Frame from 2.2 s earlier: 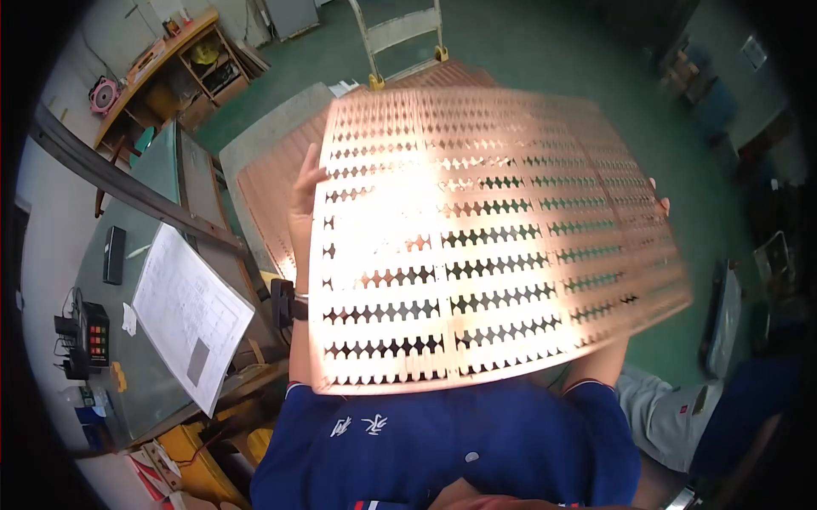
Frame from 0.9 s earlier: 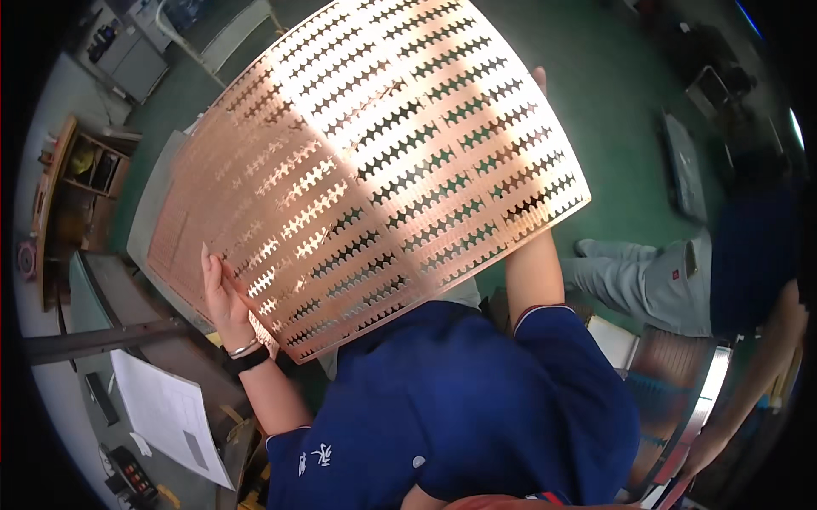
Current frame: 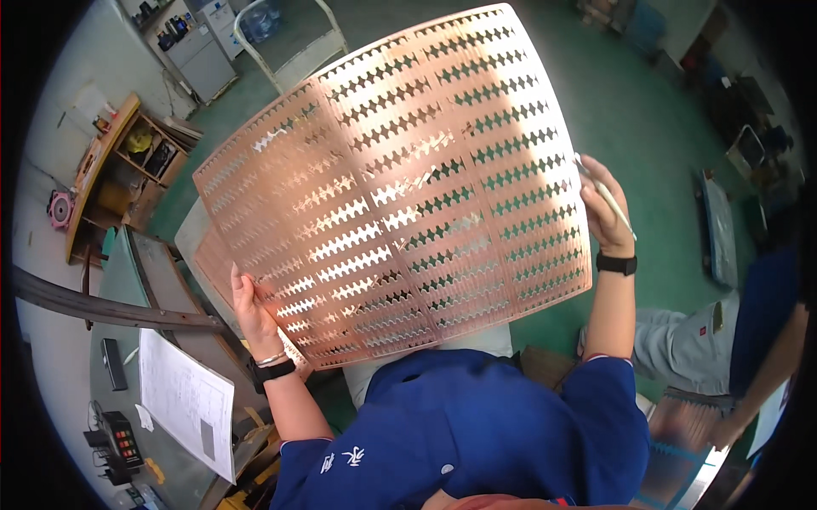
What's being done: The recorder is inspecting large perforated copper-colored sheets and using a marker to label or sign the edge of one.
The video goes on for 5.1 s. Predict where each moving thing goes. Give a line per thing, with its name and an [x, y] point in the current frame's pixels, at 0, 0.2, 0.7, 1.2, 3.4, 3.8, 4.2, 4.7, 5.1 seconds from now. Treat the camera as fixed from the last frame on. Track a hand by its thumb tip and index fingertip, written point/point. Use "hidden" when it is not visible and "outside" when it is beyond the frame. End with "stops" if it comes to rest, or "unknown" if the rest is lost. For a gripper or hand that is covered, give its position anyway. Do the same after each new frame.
perforated copper sheet: [389, 198] [393, 194] [393, 192] [385, 201] [388, 242] [390, 244] [396, 216] [436, 120] [386, 104]
white marker pen: [608, 200] [608, 206] [598, 208] [600, 210] [594, 224] [569, 228] [581, 238] [531, 161] [501, 183]
left hand: [245, 277]/[238, 259] [248, 279]/[241, 259] [247, 274]/[239, 253] [252, 268]/[244, 242] [226, 274]/[253, 248] [254, 248]/[263, 233] [275, 244]/[281, 228] [282, 309]/[282, 298] [280, 346]/[276, 336]
right hand: [586, 188]/[578, 156] [588, 197]/[583, 172] [579, 196]/[576, 180] [579, 194]/[579, 177] [572, 194]/[557, 171] [548, 216]/[532, 201] [558, 224]/[548, 202] [516, 148]/[519, 137] [451, 127]/[458, 128]

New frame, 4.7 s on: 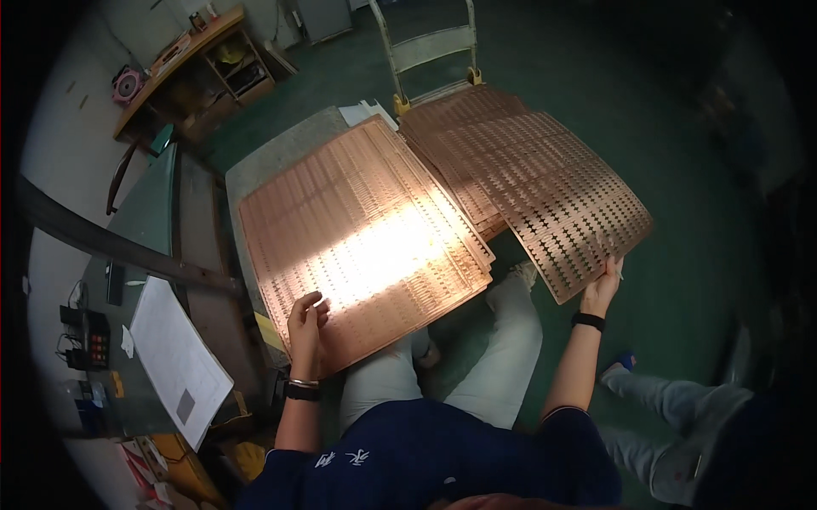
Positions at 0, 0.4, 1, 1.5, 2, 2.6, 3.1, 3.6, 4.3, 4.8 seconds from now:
perforated copper sheet: [555, 191] [504, 139] [478, 155] stops
perforated copper sheet: [357, 236] [357, 236] [357, 236] [357, 236] [360, 244] [385, 251] [417, 236] [480, 225] [484, 259] [462, 265]
white marker pen: [619, 272] [584, 281] [521, 296] [476, 319] [475, 310] [523, 318] [564, 333] [614, 350] [651, 363] [646, 370]
left hand: [314, 308]/[319, 296] [295, 338]/[296, 326] [293, 351]/[284, 338] [298, 355]/[290, 340] [303, 366]/[296, 353] [376, 373]/[384, 368] [431, 375]/[441, 361] [304, 294]/[308, 282] [293, 272]/[297, 272] [280, 272]/[282, 266]
right hand: [613, 254]/[618, 241] [557, 193]/[561, 194] [517, 286]/[514, 276] [475, 305]/[476, 290] [473, 305]/[468, 292] [512, 309]/[509, 297] [505, 285]/[502, 273] [609, 320]/[611, 295] [645, 329]/[640, 307] [641, 337]/[635, 311]

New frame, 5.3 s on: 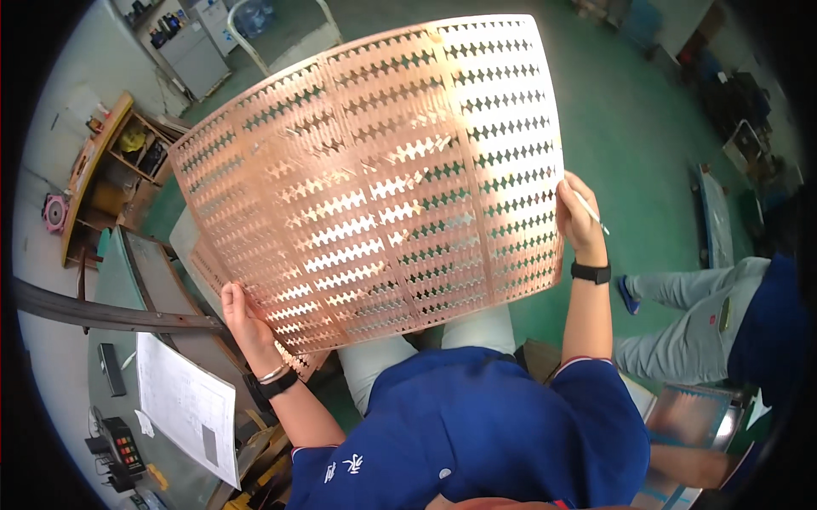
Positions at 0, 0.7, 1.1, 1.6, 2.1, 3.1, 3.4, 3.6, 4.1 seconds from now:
perforated copper sheet: [377, 185] [380, 184] [373, 178] [390, 262] [385, 229] [388, 211] [380, 192] [371, 183] [356, 178]
left hand: [234, 288]/[235, 285] [249, 291]/[251, 290] [240, 284]/[241, 275] [254, 271]/[244, 260] [237, 262]/[237, 235] [235, 289]/[229, 266] [231, 291]/[226, 268] [227, 296]/[222, 273] [229, 304]/[221, 279]
right hand: [563, 183]/[547, 172] [570, 180]/[556, 169] [574, 180]/[568, 168] [598, 168]/[586, 148] [577, 186]/[558, 167] [592, 180]/[574, 165] [572, 187]/[568, 168] [567, 189]/[564, 170] [559, 191]/[559, 176]

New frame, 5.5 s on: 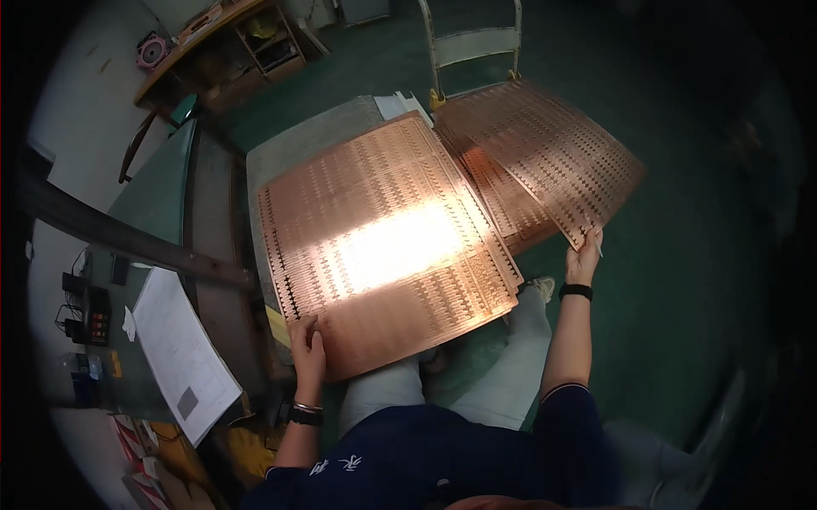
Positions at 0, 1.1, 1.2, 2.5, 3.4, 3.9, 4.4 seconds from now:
perforated copper sheet: [546, 153] [506, 179] stops
perforated copper sheet: [383, 242] [386, 249] [394, 253] [519, 285] [532, 264] [536, 242] [533, 334]
white marker pen: [599, 247] [553, 334] [545, 339] [654, 397] [654, 408] [669, 397] [664, 418]
left hand: [315, 333]/[313, 318] [353, 369]/[362, 361] [370, 375]/[380, 360] [339, 241]/[344, 236] [312, 253]/[314, 249] [303, 266]/[303, 250] [363, 279]/[365, 251]
right hand: [595, 227]/[596, 217] [547, 322]/[540, 310] [536, 325]/[527, 311] [653, 373]/[655, 347] [657, 383]/[661, 356] [677, 374]/[683, 358] [670, 394]/[683, 362]

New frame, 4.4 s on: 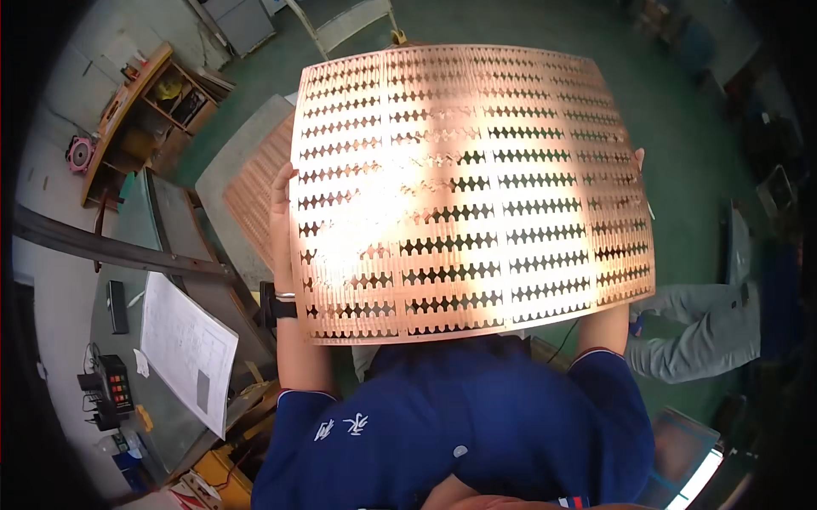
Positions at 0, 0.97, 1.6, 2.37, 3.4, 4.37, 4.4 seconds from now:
perforated copper sheet: [472, 185] [481, 181] [426, 135] [417, 128] [398, 77] stops
perforated copper sheet: [255, 191] [255, 191] [255, 191] [255, 191] [255, 191] [276, 201] [295, 200]
white marker pen: [650, 210] [639, 190] [618, 225] [614, 218] hidden [479, 193] [483, 194]
left hand: [303, 187]/[297, 164] [295, 213]/[286, 190] [263, 229]/[250, 214] [308, 195]/[300, 179] [317, 308]/[311, 292] [310, 308]/[311, 301] [312, 306]/[315, 299]
right hand: [639, 184]/[631, 151] [628, 166]/[616, 141] [602, 208]/[593, 191] [597, 197]/[584, 183] [499, 143]/[498, 144] [468, 192]/[462, 171] [473, 190]/[470, 168]

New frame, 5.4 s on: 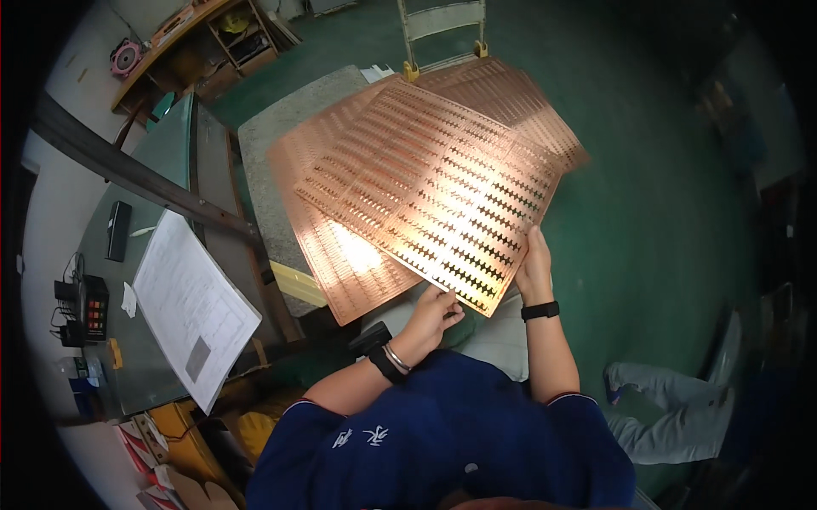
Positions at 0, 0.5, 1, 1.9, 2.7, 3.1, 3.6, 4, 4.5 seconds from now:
perforated copper sheet: [434, 185] [505, 179] [561, 231] [546, 206] [560, 263] [578, 268] [602, 241] [591, 207] [603, 174]
left hand: [455, 291]/[457, 290] [384, 260]/[395, 253] [319, 170]/[328, 161] [319, 186]/[316, 173] [347, 204]/[363, 180] [340, 208]/[361, 186] [339, 218]/[337, 187] [310, 217]/[305, 185] [314, 217]/[308, 184]
right hand: [537, 227]/[522, 219] [592, 235]/[583, 220] [662, 271]/[655, 249] [684, 263]/[685, 247] [675, 265]/[671, 238] [674, 248]/[670, 222] [676, 260]/[672, 230] [638, 273]/[635, 254] [631, 278]/[629, 260]

